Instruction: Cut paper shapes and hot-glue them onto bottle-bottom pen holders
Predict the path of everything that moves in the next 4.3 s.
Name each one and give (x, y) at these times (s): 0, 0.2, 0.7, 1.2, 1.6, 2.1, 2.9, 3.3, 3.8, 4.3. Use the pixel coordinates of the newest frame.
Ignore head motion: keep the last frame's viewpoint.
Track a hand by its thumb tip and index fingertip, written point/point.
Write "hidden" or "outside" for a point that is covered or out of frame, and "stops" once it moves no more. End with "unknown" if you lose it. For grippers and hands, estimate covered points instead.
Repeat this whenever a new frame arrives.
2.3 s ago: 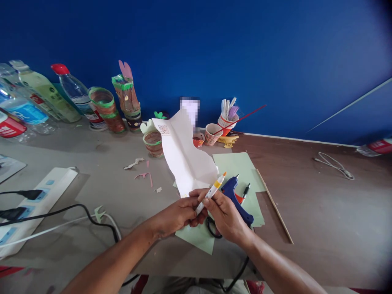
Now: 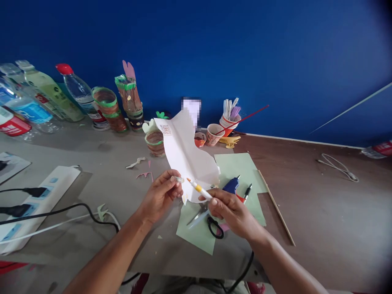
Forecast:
white marker with yellow band: (203, 193) (201, 194) (198, 195) (197, 194) (197, 195) (235, 157) (243, 165) stops
translucent marker cap: (177, 179) (176, 179) (179, 181) (183, 185) (182, 185) (227, 145) (239, 154) stops
white paper sheet with QR code: (187, 157) (187, 157) (187, 157) (187, 157) (187, 157) (187, 157) (188, 160) (188, 160) (188, 157) (169, 138)
left hand: (178, 179)/(180, 177) (175, 176)/(178, 176) (177, 179)/(179, 178) (183, 184)/(186, 185) (184, 185)/(187, 184) (171, 169)/(170, 167) (183, 181)/(178, 188) (186, 187)/(179, 195) (184, 187)/(180, 194) (179, 179)/(174, 187)
right hand: (212, 196)/(199, 199) (208, 199)/(197, 204) (203, 198)/(202, 209) (202, 199)/(201, 211) (201, 197)/(201, 211) (242, 171)/(237, 161) (264, 181)/(265, 170) (239, 211)/(241, 195) (267, 211)/(265, 203) (245, 207)/(237, 199)

